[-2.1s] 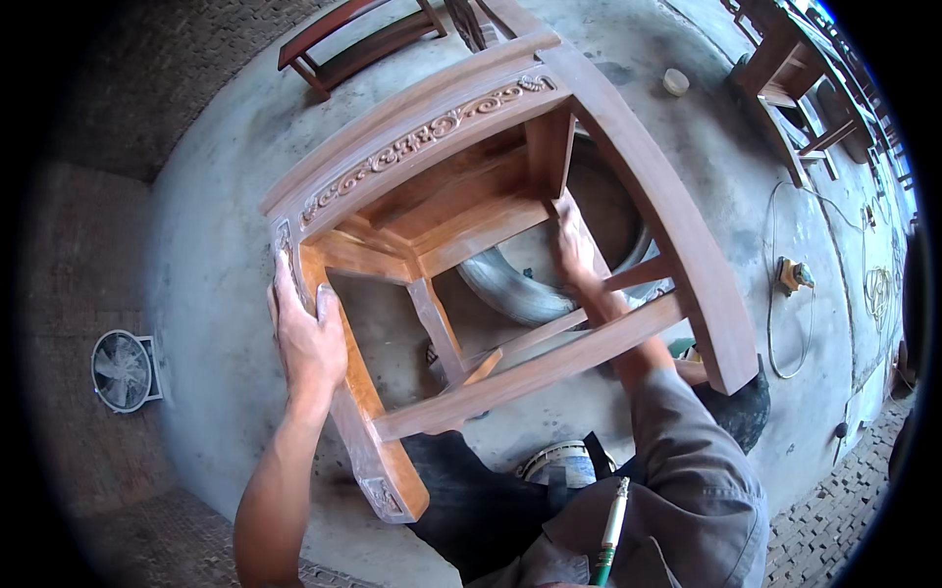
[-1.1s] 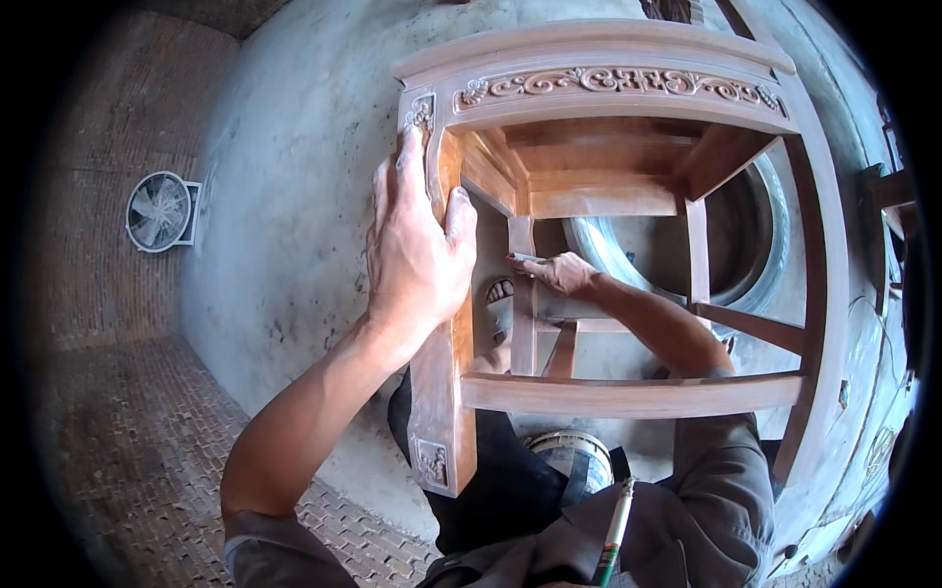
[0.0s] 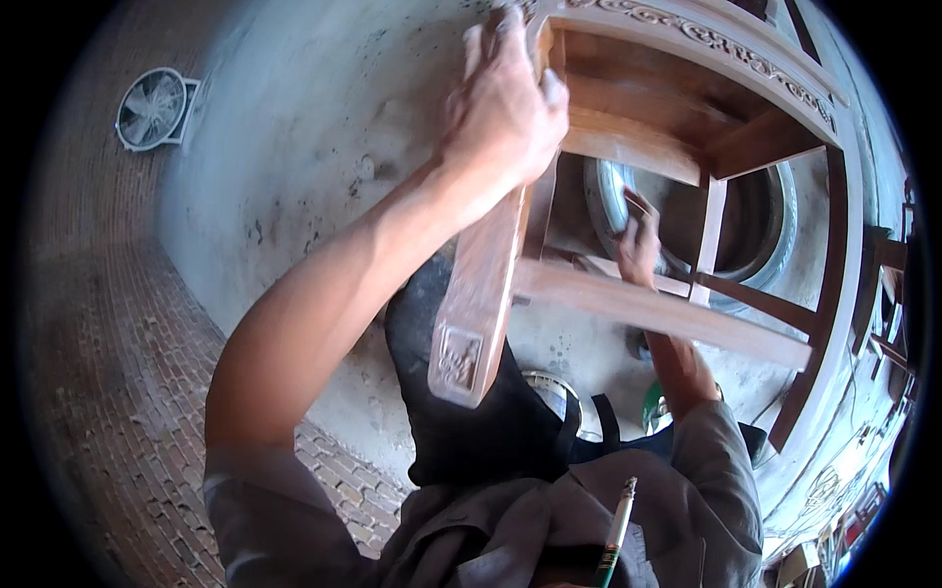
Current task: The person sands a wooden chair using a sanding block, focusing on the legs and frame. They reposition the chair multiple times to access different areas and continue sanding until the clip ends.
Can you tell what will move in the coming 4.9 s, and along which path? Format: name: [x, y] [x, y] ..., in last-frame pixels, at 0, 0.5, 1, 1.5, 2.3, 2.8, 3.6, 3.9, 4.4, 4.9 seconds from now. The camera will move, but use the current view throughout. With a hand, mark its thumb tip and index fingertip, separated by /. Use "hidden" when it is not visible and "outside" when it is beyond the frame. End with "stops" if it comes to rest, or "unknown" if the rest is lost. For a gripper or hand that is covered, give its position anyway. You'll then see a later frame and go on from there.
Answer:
carved wooden chair, sanded pale: [648, 154] [665, 168] [682, 178] [690, 159] [683, 142] [697, 144] [693, 130] [695, 128] [685, 121] [687, 120]
red and gray sanding block: [634, 203] [534, 278] [530, 290] [527, 302] [801, 335] [721, 271] [789, 437] [811, 397] [840, 248] [833, 117]
left hand: [546, 74]/[498, 2] [559, 69]/[511, 5] [573, 67]/outside [577, 60]/outside [555, 57]/outside [563, 63]/[524, 2] [534, 63]/[503, 3] [535, 63]/[504, 4] [544, 71]/[507, 11] [555, 73]/[515, 11]
right hand: [628, 216]/[631, 194] [533, 297]/[537, 263] [541, 264]/[544, 227] [529, 320]/[535, 296] [762, 349]/[806, 322] [692, 311]/[726, 266] [763, 431]/[801, 415] [771, 413]/[813, 397] [817, 253]/[839, 238] [808, 108]/[805, 108]

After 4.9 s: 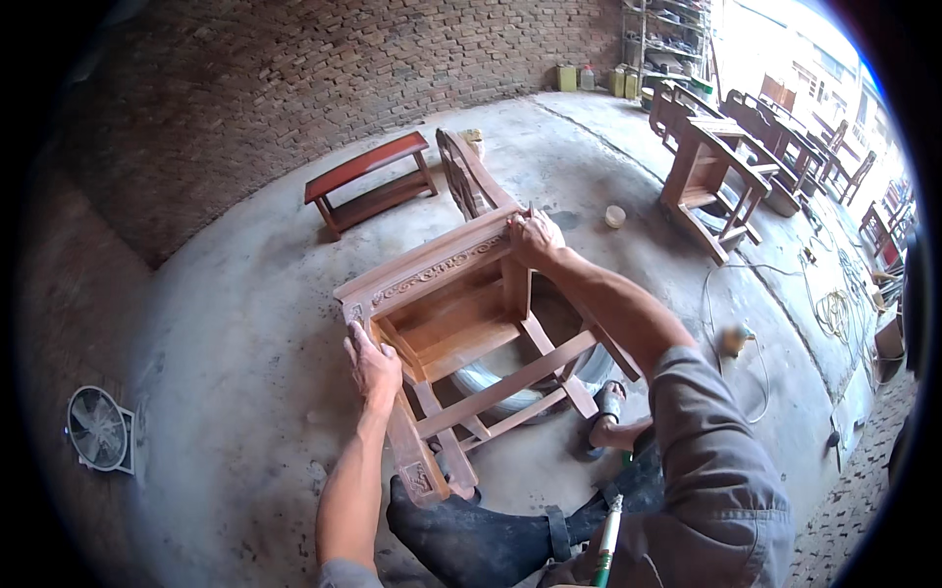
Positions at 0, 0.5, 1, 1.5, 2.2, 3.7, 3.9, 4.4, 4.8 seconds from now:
carved wooden chair, sanded pale: [456, 316] [471, 308] [473, 306] [454, 318] [453, 293] [480, 288] [480, 305] [453, 283] [464, 284]
red and gray sanding block: [525, 215] [483, 224] [548, 196] [477, 221] [375, 286] [381, 291] [548, 216] [362, 305] [359, 288]
left hand: [385, 346]/[350, 324] [407, 334]/[373, 310] [395, 343]/[360, 322] [389, 346]/[344, 336] [381, 348]/[338, 340] [406, 332]/[362, 320] [400, 342]/[352, 328] [394, 344]/[352, 333] [409, 355]/[372, 348]
right hand: [510, 231]/[512, 231] [478, 236]/[476, 231] [533, 211]/[535, 200] [480, 249]/[454, 240] [386, 318]/[374, 298] [389, 328]/[380, 314] [517, 252]/[509, 238] [380, 331]/[360, 327] [376, 315]/[358, 308]

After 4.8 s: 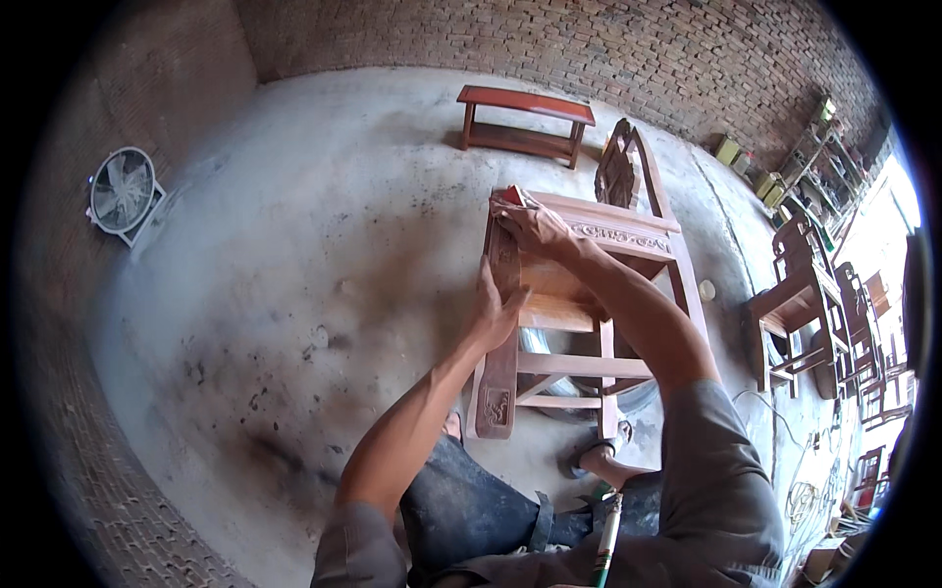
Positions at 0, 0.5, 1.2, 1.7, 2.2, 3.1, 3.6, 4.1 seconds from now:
carved wooden chair, sanded pale: [589, 257] [571, 264] [582, 275] [577, 280] [574, 271] [626, 218] [657, 200] [640, 213]
red and gray sanding block: [509, 198] [496, 322] [494, 405] [501, 383] [477, 329] [570, 351] [607, 269] [620, 194]
left hand: [521, 287]/[482, 259] [473, 357]/[512, 365] [467, 355]/[501, 360] [475, 359]/[501, 361] [450, 364]/[481, 372] [544, 309]/[566, 330] [629, 242]/[613, 252] [620, 197]/[627, 191]
right hand: [509, 232]/[495, 215] [520, 334]/[494, 311] [512, 413]/[490, 390] [513, 419]/[490, 387] [498, 388]/[483, 368] [598, 345]/[605, 323] [622, 269]/[610, 306] [667, 263]/[680, 271]

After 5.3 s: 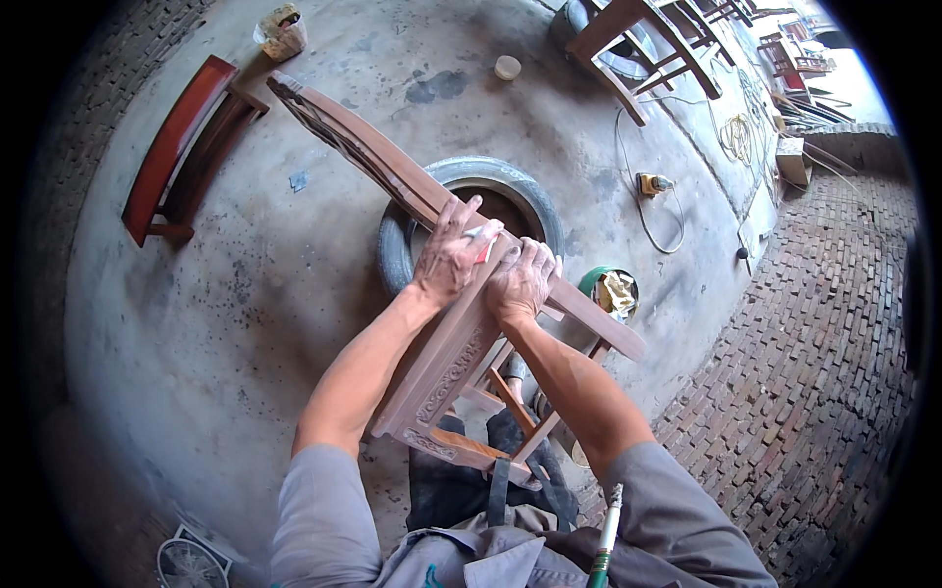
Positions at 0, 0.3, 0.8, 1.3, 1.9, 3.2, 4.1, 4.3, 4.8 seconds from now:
carved wooden chair, sanded pale: [471, 316] [468, 323] [462, 323] [453, 307] [454, 298] [459, 312] [461, 315] [465, 328] [466, 328]
red and gray sanding block: [480, 243] [473, 270] [464, 243] [351, 131] [372, 127] [454, 218] [468, 219] [488, 240] [457, 278]
left hand: [480, 257]/[495, 228] [474, 280]/[482, 251] [460, 241]/[468, 218] [362, 149]/[364, 127] [358, 132]/[357, 105] [437, 211]/[448, 193] [472, 226]/[476, 205] [488, 244]/[495, 229] [470, 285]/[475, 256]

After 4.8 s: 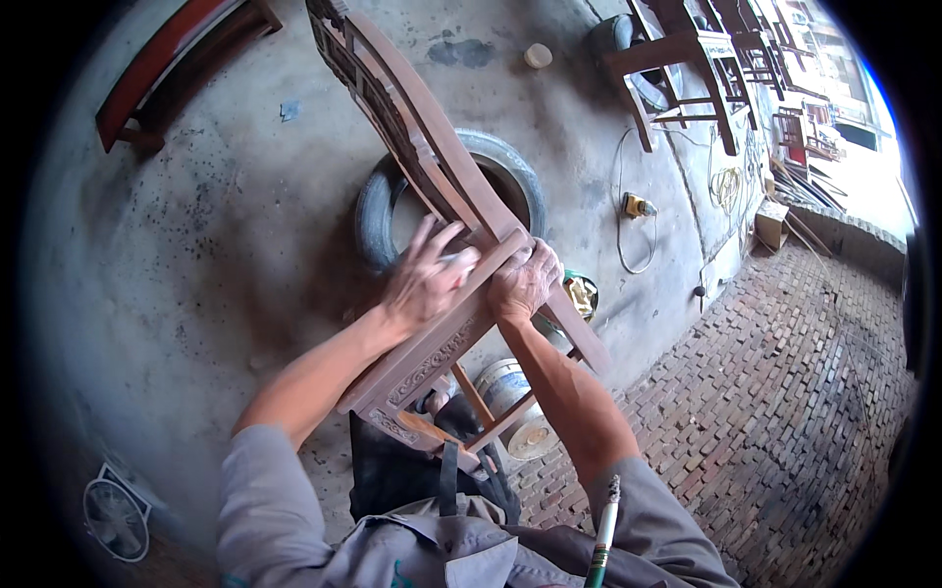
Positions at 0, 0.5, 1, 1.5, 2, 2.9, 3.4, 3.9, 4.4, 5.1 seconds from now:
carved wooden chair, sanded pale: [459, 316] [445, 301] [447, 300] [447, 314] [432, 297] [426, 289] [419, 278] [433, 251] [423, 274] [459, 231]
red and gray sanding block: [459, 262] [388, 69] [467, 171] [637, 306] [588, 280] [577, 283] [550, 299] [563, 316] [559, 323] [605, 214]
white bucket with blue label: [517, 407] [517, 407] [517, 407] [517, 407] [517, 407] [559, 411] [604, 443] [641, 399] [670, 347] [687, 330]
left hand: [471, 272]/[483, 243] [402, 96]/[411, 77] [465, 185]/[470, 153] [631, 324]/[640, 296] [588, 295]/[589, 269] [569, 295]/[582, 273] [541, 313]/[558, 286] [559, 333]/[564, 306] [568, 332]/[552, 320] [610, 223]/[598, 217]
right hand: [519, 248]/[536, 241] [519, 247]/[535, 239] [507, 243]/[525, 236] [494, 368]/[492, 353] [477, 450]/[466, 443] [550, 446]/[549, 439] [587, 477]/[586, 472] [626, 429]/[623, 421] [655, 383]/[647, 381] [669, 368]/[660, 368]

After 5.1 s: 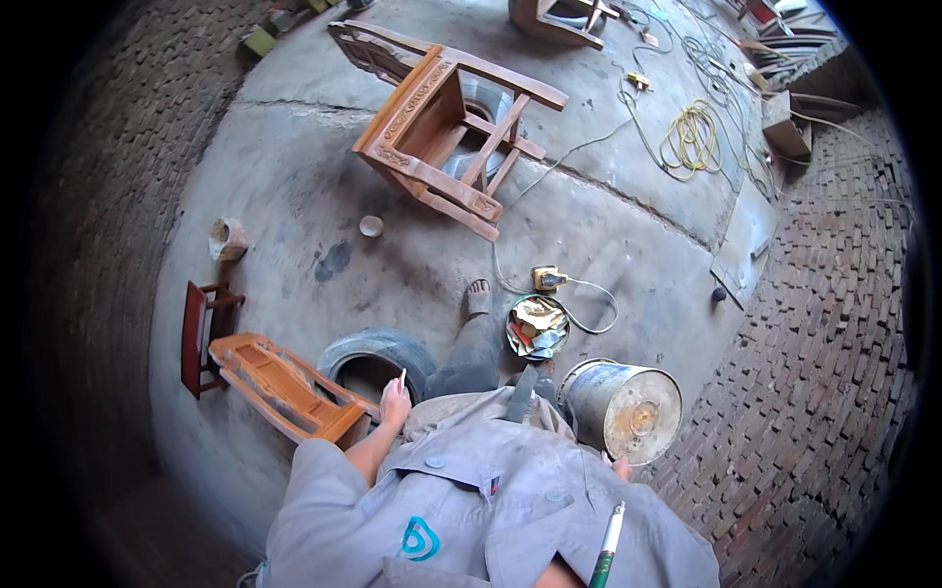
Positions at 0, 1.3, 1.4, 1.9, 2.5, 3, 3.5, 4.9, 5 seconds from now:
red and gray sanding block: [402, 381] [406, 378] [415, 400] [447, 468] [418, 396] [388, 152] [393, 151] [415, 162] [417, 161]
white bucket with blue label: [621, 412] [639, 321] [645, 288] [622, 190] [604, 206] stops
green tub of sandpaper scraps: [537, 326] [537, 326] [537, 326] [537, 326] [537, 326] [537, 326] [514, 306] [526, 304] [527, 301]
left hand: [404, 388]/[400, 385] [408, 384]/[405, 381] [414, 406]/[413, 406] [455, 472]/[455, 478] [430, 404]/[420, 400] [399, 160]/[386, 164] [399, 156]/[393, 163] [422, 168]/[415, 167] [423, 168]/[416, 167]
right hand: [618, 454]/[616, 452] [653, 358]/[651, 361] [663, 324]/[660, 327] [639, 224]/[637, 231] [608, 251]/[605, 253] [538, 281]/[541, 275] [515, 281]/[531, 272] [525, 279]/[531, 268] [525, 281]/[532, 269]

